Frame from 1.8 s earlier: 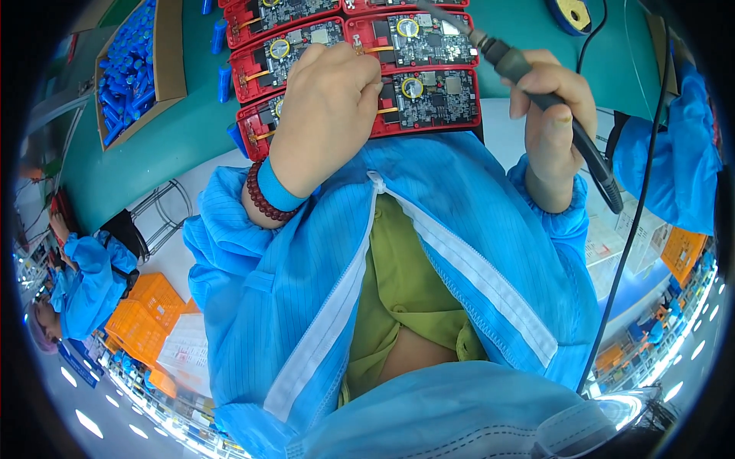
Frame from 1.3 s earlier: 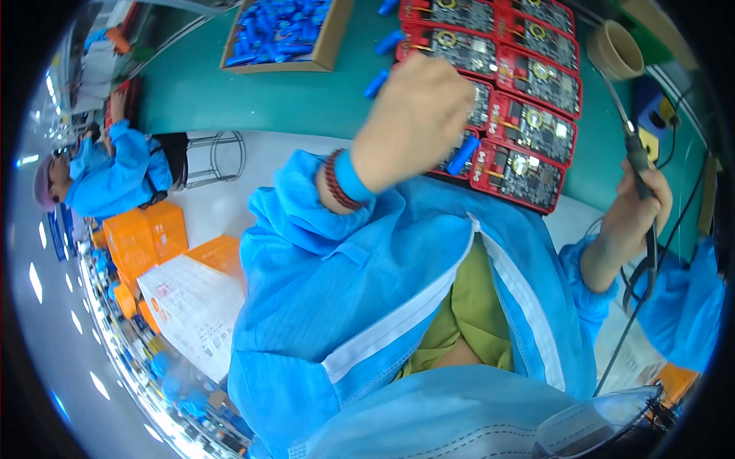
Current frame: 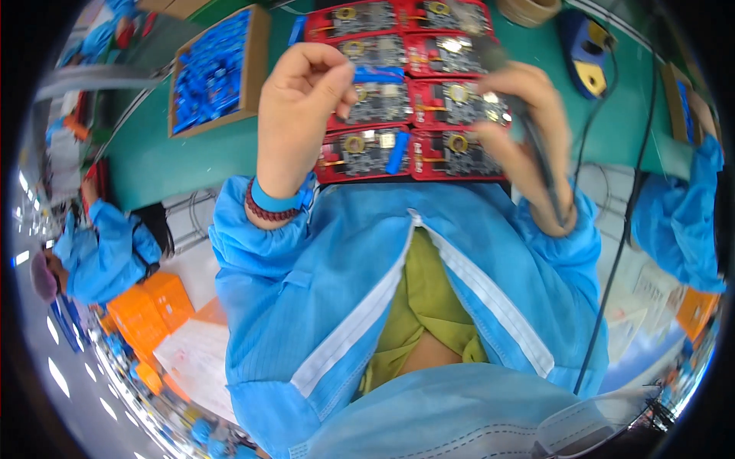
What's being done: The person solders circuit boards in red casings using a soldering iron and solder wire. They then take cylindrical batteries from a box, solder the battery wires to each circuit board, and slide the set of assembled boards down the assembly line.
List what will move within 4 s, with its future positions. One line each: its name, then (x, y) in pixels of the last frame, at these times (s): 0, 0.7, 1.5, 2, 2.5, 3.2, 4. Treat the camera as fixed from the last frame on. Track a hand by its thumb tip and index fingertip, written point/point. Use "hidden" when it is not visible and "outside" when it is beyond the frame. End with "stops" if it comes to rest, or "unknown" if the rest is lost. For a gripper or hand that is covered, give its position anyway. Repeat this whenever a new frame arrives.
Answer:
black soldering iron: (523, 115) (507, 95) (489, 107) (630, 20) hidden (543, 120) (537, 118)
left hand: (348, 70)/(345, 62) (449, 101)/(455, 104) (445, 98)/(448, 95) (346, 50)/(350, 50) (392, 75)/(394, 78) (433, 86)/(431, 87) (430, 83)/(428, 84)
right hand: (473, 127)/(489, 82) (467, 96)/(470, 59) (461, 105)/(465, 78) outside unknown

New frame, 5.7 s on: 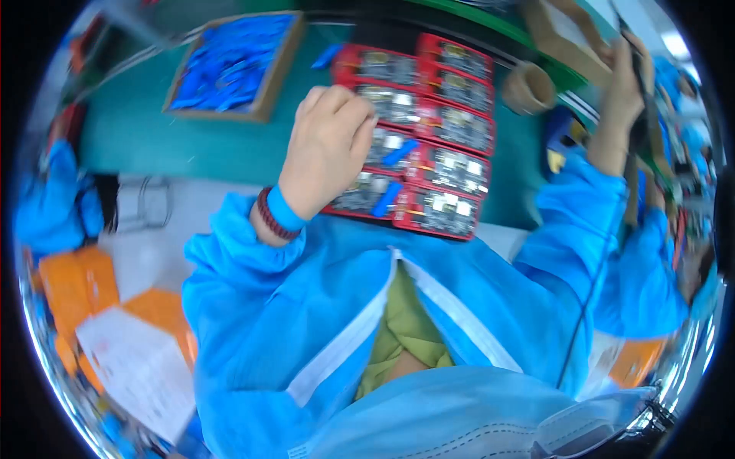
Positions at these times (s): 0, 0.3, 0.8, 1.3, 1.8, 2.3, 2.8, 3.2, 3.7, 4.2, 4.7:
black soldering iron: (637, 69) (613, 41) (627, 88) (483, 130) (485, 151) (469, 154) (496, 160) (496, 166) (560, 160) (637, 90) (535, 150)
blue cylindrical battery: hidden hidden (209, 59) (432, 119) (426, 128) (420, 137) (429, 188) (414, 175) (395, 159) (377, 145) hidden
left hand: (367, 122)/(368, 114) (213, 80)/(214, 76) (213, 62)/(217, 50) (414, 124)/(415, 111) (438, 141)/(436, 146) (401, 92)/(413, 103) (451, 154)/(455, 157) (441, 156)/(440, 155) (408, 102)/(407, 105) (402, 98)/(402, 102) (430, 100)/(429, 99)
right hand: (614, 41)/(617, 33) (596, 24)/(601, 14) (613, 70)/(615, 59) (445, 141)/(467, 104) (455, 145)/(464, 124) (431, 153)/(455, 129) (473, 148)/(479, 135) (471, 152)/(487, 134) (545, 143)/(548, 132) (625, 41)/(632, 35) (520, 145)/(515, 142)

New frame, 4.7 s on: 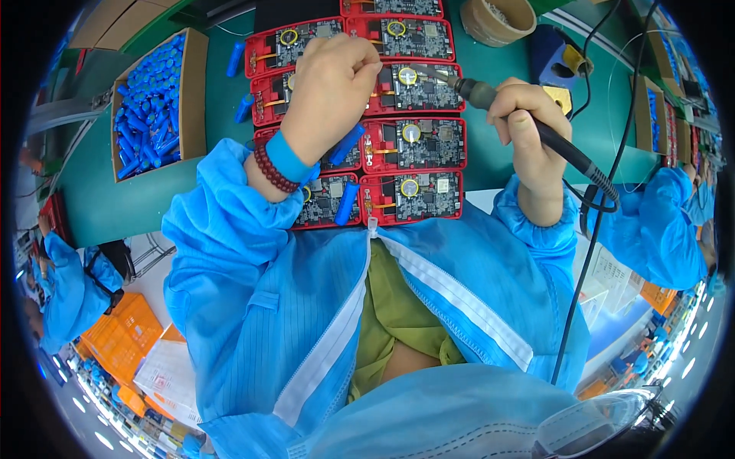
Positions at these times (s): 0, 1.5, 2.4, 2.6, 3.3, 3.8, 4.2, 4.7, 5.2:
black soldering iron: (523, 118) (497, 108) (528, 116) (547, 115) (551, 113) (551, 121) (556, 130) (443, 132) (473, 170)
blue cylindrical battery: hidden hidden hidden hidden hidden hidden (136, 141) (359, 202) (377, 225)
left hand: (374, 67)/(372, 66) (378, 69)/(379, 66) (378, 66)/(378, 66) (364, 65)/(361, 60) (157, 125)/(161, 119) (159, 125)/(160, 122) (109, 119)/(115, 113) (380, 142)/(375, 122) (386, 179)/(398, 185)
right hand: (500, 116)/(493, 108) (476, 98)/(466, 95) (539, 148)/(513, 101) (556, 143)/(540, 108) (576, 144)/(554, 111) (570, 148)/(552, 117) (574, 152)/(554, 118) (398, 148)/(404, 110) (422, 166)/(439, 150)

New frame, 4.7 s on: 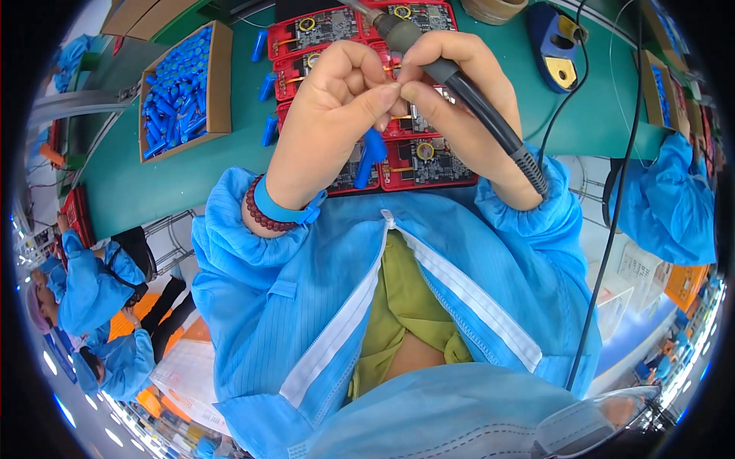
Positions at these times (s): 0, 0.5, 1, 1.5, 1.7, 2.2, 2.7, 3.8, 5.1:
black soldering iron: (446, 73) (476, 100) (470, 91) (454, 93) (559, 45) hidden (507, 30) (484, 19) (499, 17)
blue cylindrical battery: (376, 145) (395, 155) (380, 113) (354, 99) (345, 94) (324, 83) hidden hidden hidden
left hand: (391, 87)/(386, 72) (397, 108)/(409, 118) (415, 103)/(412, 101) (415, 94)/(416, 90) (312, 40)/(316, 41) (323, 36)/(329, 42) (374, 16)/(369, 16) (379, 6)/(375, 8) (382, 7)/(378, 10)
right hand: (408, 94)/(408, 54) (431, 106)/(440, 77) (440, 90)/(437, 68) (438, 101)/(433, 74) (530, 27)/(537, 12) unknown

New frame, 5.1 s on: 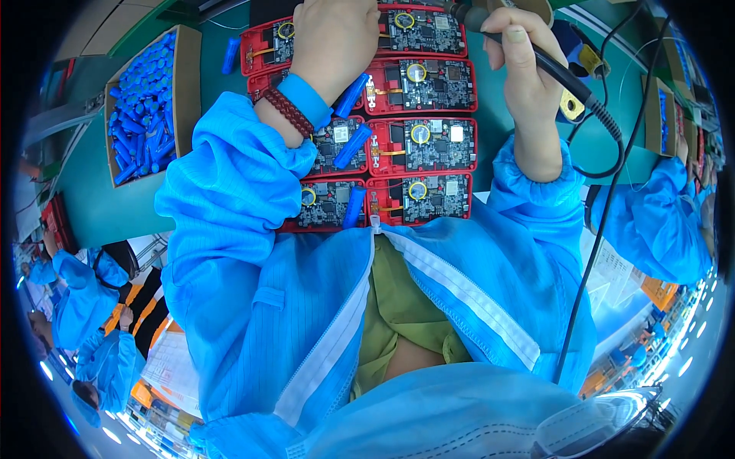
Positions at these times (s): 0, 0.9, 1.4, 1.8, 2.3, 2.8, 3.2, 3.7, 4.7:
black soldering iron: (523, 48) (585, 109) (573, 115) (435, 109) (473, 116) (513, 117) (449, 141) (478, 113) hidden
blue cylindrical battery: hidden hidden (156, 100) (372, 119) hidden hidden hidden hidden hidden
left hand: (376, 10)/(371, 13) (142, 118)/(147, 103) (137, 100)/(141, 80) (370, 114)/(369, 95) (394, 120)/(405, 121) (403, 137)/(405, 137) (394, 131)/(404, 123) (409, 98)/(405, 98) (297, 15)/(295, 19)
right hand: (488, 14)/(469, 15) (611, 140)/(581, 93) (586, 139)/(565, 94) (396, 115)/(396, 84) (426, 110)/(428, 87) (463, 95)/(471, 75) (435, 147)/(418, 120) (432, 109)/(444, 85) unknown

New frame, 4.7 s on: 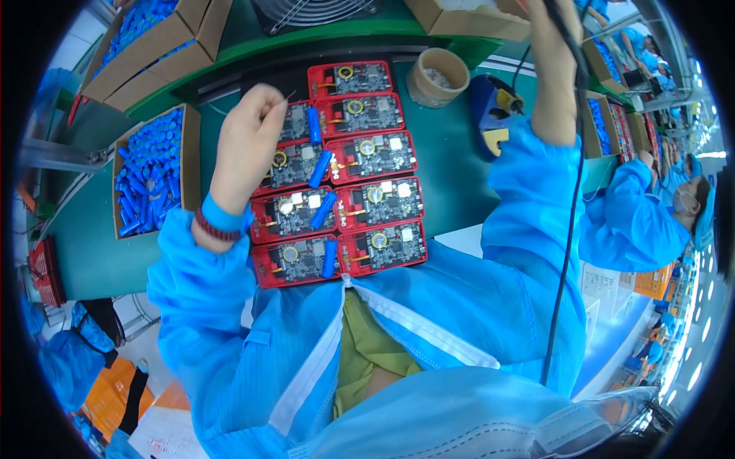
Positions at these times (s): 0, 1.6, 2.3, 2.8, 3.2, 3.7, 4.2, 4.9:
black soldering iron: (558, 21) (417, 69) (408, 70) (413, 70) (436, 91) (559, 225) (616, 286) (536, 119)
left hand: (279, 108)/(278, 111) (325, 66)/(320, 68) (327, 67)/(322, 70) (323, 69)/(319, 71) (326, 69)/(321, 69) (310, 69)/(308, 64) (200, 247)/(201, 243) (266, 289)/(267, 281)
right hand: outside (385, 55)/(382, 66) (380, 58)/(375, 66) (381, 62)/(376, 67) (408, 77)/(404, 72) (543, 211)/(547, 207) (614, 324)/(612, 281) (540, 111)/(530, 101)

